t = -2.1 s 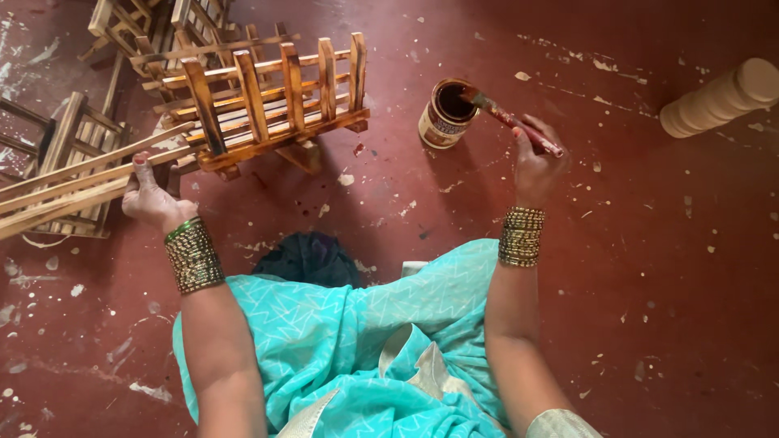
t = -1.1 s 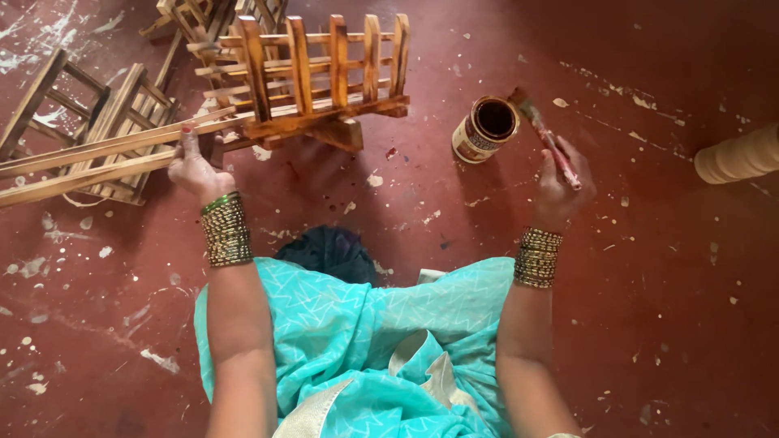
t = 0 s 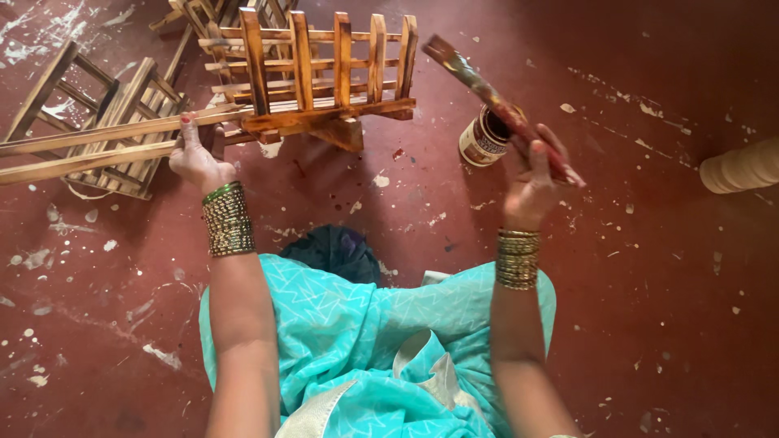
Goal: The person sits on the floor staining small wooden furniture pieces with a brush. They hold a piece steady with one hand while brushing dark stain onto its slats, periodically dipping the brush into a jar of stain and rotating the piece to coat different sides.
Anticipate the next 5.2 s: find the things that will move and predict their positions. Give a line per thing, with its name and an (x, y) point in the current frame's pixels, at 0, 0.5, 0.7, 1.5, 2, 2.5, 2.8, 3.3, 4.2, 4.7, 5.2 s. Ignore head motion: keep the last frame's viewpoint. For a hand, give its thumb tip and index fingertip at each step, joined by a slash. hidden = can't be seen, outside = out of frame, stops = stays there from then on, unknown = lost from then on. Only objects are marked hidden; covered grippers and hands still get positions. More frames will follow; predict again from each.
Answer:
slatted wooden toy cart: (318, 78) (321, 75) (323, 72) (319, 55) (322, 76) (318, 76) (321, 73) (321, 72) (331, 70) (334, 66) (349, 72)
red-handled paintbrush: (502, 107) (405, 90) (408, 94) (407, 105) (450, 109) (384, 114) (383, 128) (391, 128) (306, 101) (321, 97) (366, 72)
left hand: (180, 110)/(190, 114) (187, 107)/(198, 110) (190, 105)/(191, 107) (231, 95)/(202, 96) (207, 103)/(195, 106) (202, 104)/(194, 106) (205, 101)/(200, 107) (206, 98)/(202, 106) (217, 97)/(213, 100) (224, 98)/(218, 97) (249, 97)/(238, 103)
right hand: (538, 145)/(545, 131) (435, 125)/(443, 109) (431, 130)/(446, 112) (421, 137)/(432, 120) (455, 145)/(472, 131) (387, 153)/(398, 135) (391, 166)/(388, 152) (395, 160)/(394, 144) (333, 155)/(316, 137) (342, 155)/(326, 136) (399, 116)/(368, 109)

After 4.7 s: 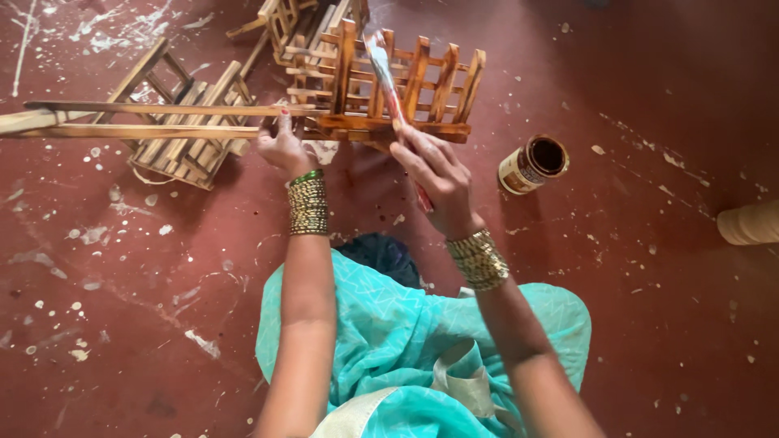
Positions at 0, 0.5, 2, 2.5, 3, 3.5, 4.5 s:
slatted wooden toy cart: (385, 88) (398, 94) (403, 93) stops
red-handled paintbrush: (396, 112) (440, 94) (451, 87) (414, 112) (436, 67) (491, 123) (497, 105)
left hand: (280, 104)/(273, 104) (303, 106)/(290, 111) (309, 104)/(297, 107) (308, 104)/(294, 116) (308, 103)/(295, 107) (302, 105)/(288, 112) (308, 105)/(293, 112)
right hand: (404, 166)/(396, 147) (464, 137)/(438, 127) (474, 111)/(440, 103) (447, 150)/(414, 140) (467, 102)/(430, 85) (512, 161)/(495, 149) (518, 136)/(496, 124)

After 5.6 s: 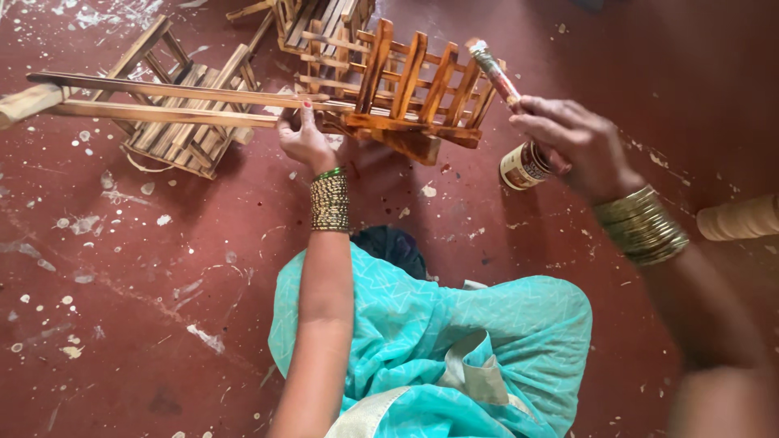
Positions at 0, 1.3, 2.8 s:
slatted wooden toy cart: (405, 89) (380, 98) (375, 95)
red-handled paintbrush: (516, 105) (509, 152) (487, 152)
left hand: (303, 95)/(289, 100) (269, 100)/(263, 102) (265, 103)/(258, 102)
right hand: (528, 138)/(515, 122) (530, 173)/(529, 159) (487, 184)/(500, 167)

